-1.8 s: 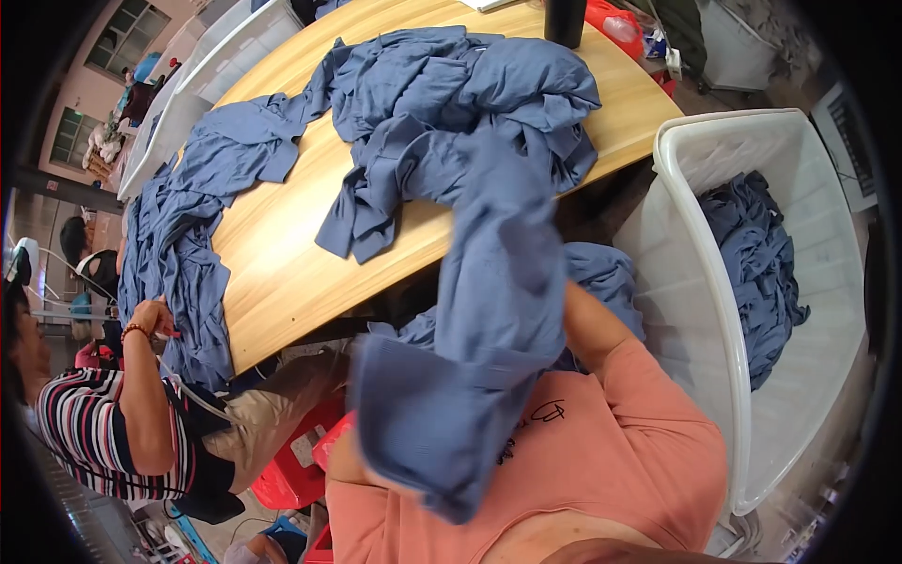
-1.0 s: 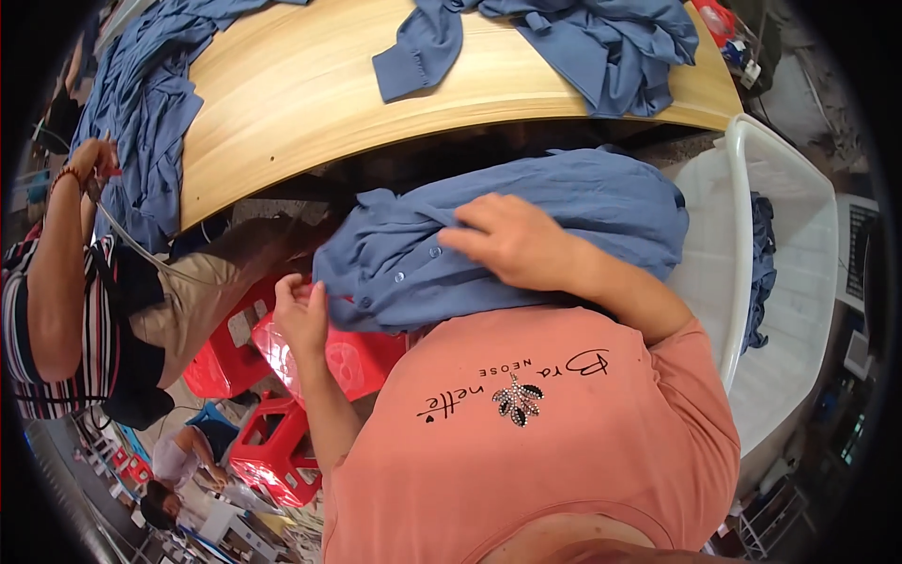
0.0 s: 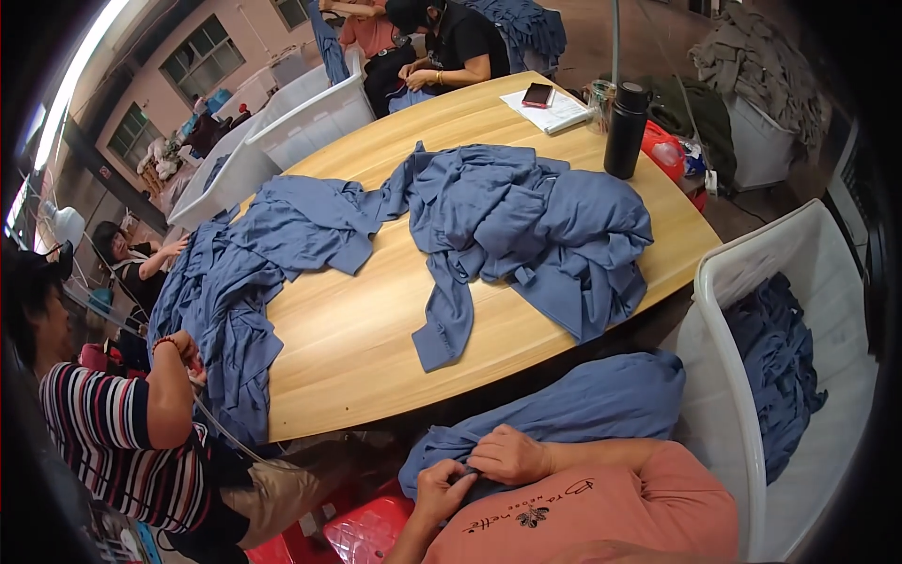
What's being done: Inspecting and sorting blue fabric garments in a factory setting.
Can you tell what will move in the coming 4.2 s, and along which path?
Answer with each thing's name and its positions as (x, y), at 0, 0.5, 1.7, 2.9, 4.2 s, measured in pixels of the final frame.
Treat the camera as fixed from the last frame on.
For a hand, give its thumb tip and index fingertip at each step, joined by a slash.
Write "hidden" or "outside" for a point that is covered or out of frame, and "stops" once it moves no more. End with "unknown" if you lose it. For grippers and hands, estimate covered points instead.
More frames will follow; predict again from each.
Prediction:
blue buttoned garment: (557, 412) (559, 413) (561, 413) (558, 411) (535, 430)
left hand: (473, 476)/(463, 475) (478, 456)/(485, 444) (468, 456)/(471, 458) (469, 455)/(468, 452) (455, 449)/(452, 444)
right hand: (484, 472)/(481, 464) (490, 476)/(476, 472) (482, 468)/(476, 464) (477, 455)/(475, 448) (478, 455)/(471, 452)

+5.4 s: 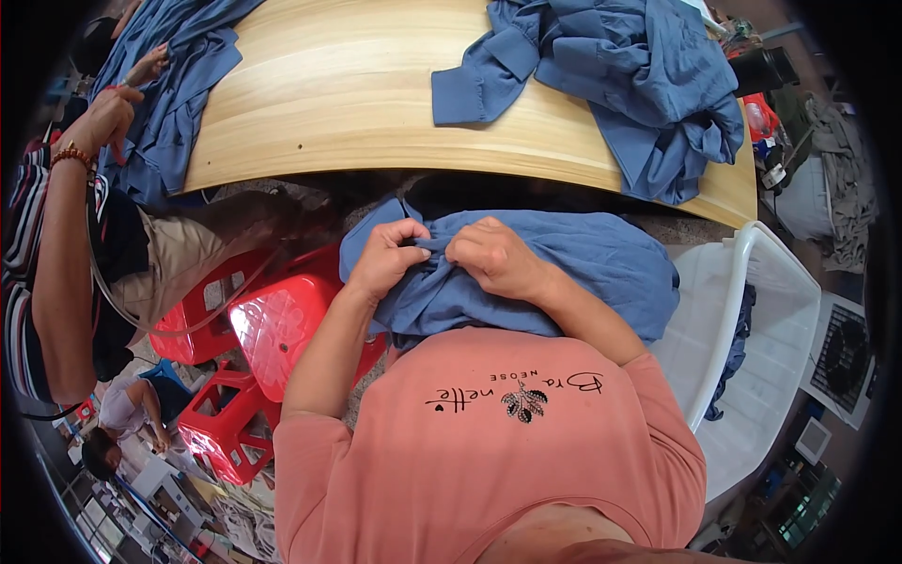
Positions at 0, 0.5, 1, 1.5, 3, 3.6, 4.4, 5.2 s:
left hand: (428, 255)/(429, 248) (433, 259)/(435, 262) (429, 264)/(434, 257) (428, 269)/(431, 261) (398, 246)/(397, 240) (386, 255)/(386, 248) (414, 259)/(413, 257) (404, 275)/(410, 270)
right hand: (464, 262)/(459, 261) (444, 290)/(444, 286) (447, 270)/(445, 267) (440, 269)/(436, 255) (424, 272)/(408, 263) (422, 275)/(416, 270) (431, 293)/(422, 286) (422, 291)/(423, 284)

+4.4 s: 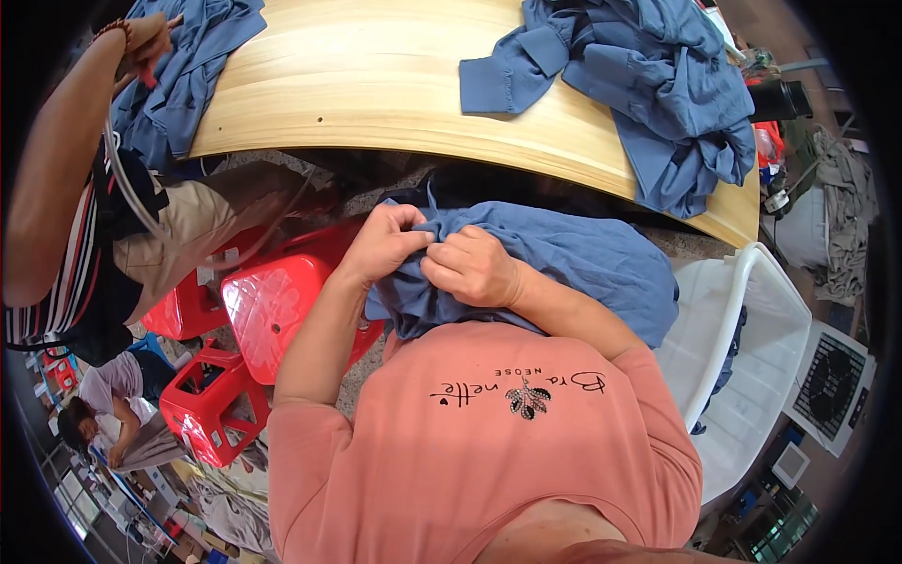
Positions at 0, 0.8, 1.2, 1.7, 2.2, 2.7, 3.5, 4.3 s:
blue buttoned garment: (538, 258) (553, 259) (553, 252) (557, 255) (562, 260) (589, 263) (636, 284) (636, 284)
blue buttoned garment: hidden (643, 53) (643, 53) (643, 53) (643, 53) (643, 53) (630, 179) (628, 271)
left hand: (426, 240)/(425, 238) (414, 255)/(420, 251) (414, 251)/(414, 243) (406, 245)/(407, 240) (403, 236)/(406, 232) (584, 118)/(608, 84) (477, 352)/(479, 332) (635, 367)/(649, 348)
right hand: (441, 275)/(434, 267) (432, 272)/(434, 265) (431, 251)/(426, 241) (429, 249)/(424, 241) (424, 238)/(429, 234) (427, 238)/(418, 228) (517, 193)/(503, 187) (580, 376)/(589, 355)

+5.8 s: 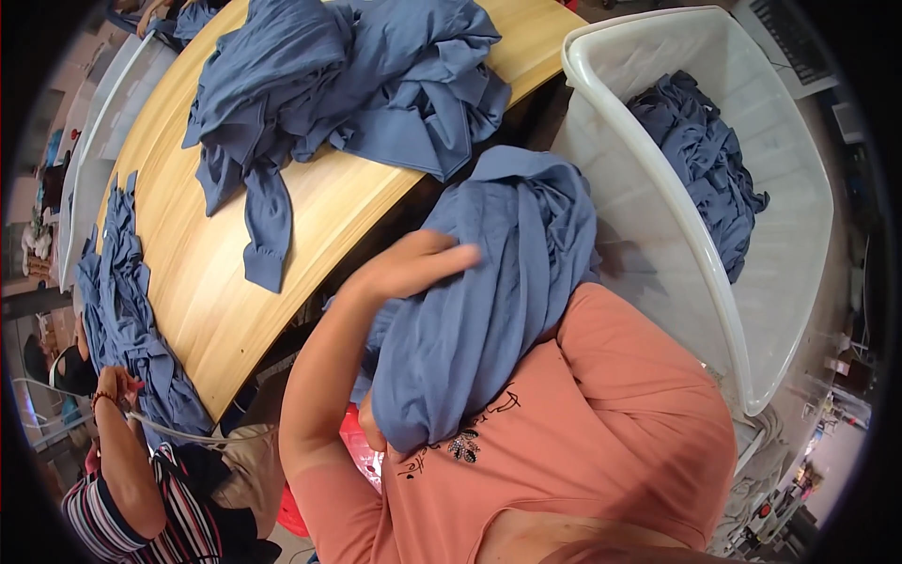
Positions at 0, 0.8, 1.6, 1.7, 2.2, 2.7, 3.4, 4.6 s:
blue buttoned garment: (472, 303) (465, 278) (444, 267) (454, 260) (450, 244) stops
left hand: (471, 255)/(446, 273) (398, 412)/(390, 403) (335, 342)/(332, 342) (335, 329)/(333, 332) (392, 337)/(395, 335) (380, 357)/(380, 358) (401, 337)/(398, 323) (400, 331)/(403, 323)
right hand: (515, 327)/(484, 296) (544, 192)/(535, 165) (426, 350)/(415, 348) (428, 338)/(422, 335) (404, 335)/(393, 324) (396, 355)/(376, 348) (409, 346)/(402, 348) (410, 349)/(408, 347)

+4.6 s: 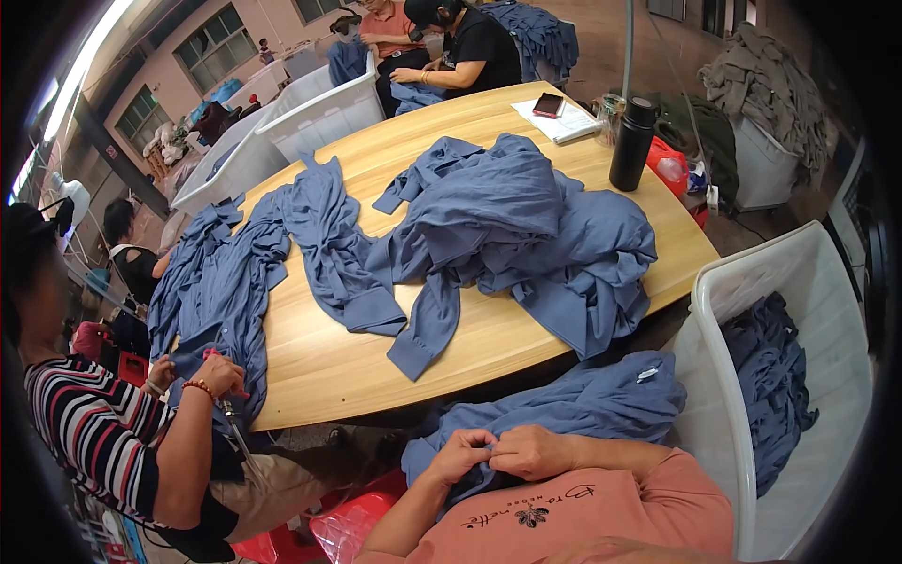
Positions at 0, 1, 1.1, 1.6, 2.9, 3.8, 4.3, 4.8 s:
blue buttoned garment: (557, 412) (556, 407) (556, 407) (561, 405) (555, 427) (538, 425) stops
left hand: (492, 455)/(497, 450) (491, 447)/(494, 447) (491, 444)/(496, 446) (490, 442)/(494, 439) (468, 435)/(464, 432) (465, 446)/(466, 445) stops
right hand: (504, 469)/(504, 467) (504, 459)/(496, 455) (502, 453)/(496, 449) (501, 447)/(499, 445) (506, 420)/(512, 419) (481, 455)/(480, 454) stops

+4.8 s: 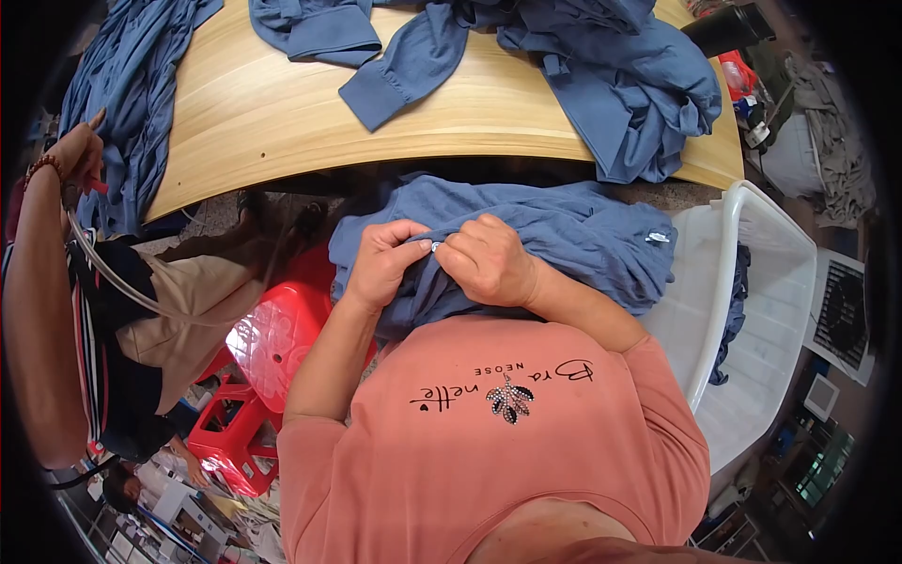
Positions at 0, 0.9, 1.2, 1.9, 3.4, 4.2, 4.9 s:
blue buttoned garment: (536, 243) (537, 242) (541, 244) (517, 242) (511, 244) (526, 232) (513, 237)
left hand: (429, 244)/(436, 243) (429, 243)/(430, 236) (426, 235)/(433, 228) (379, 247)/(378, 244) (399, 252)/(403, 253) (402, 247)/(404, 239) (396, 236)/(396, 235)
right hand: (455, 260)/(451, 254) (449, 243)/(461, 243) (451, 228)/(457, 229) (424, 275)/(414, 268) (421, 272)/(413, 265) (421, 252)/(415, 247) (418, 238)/(428, 237)

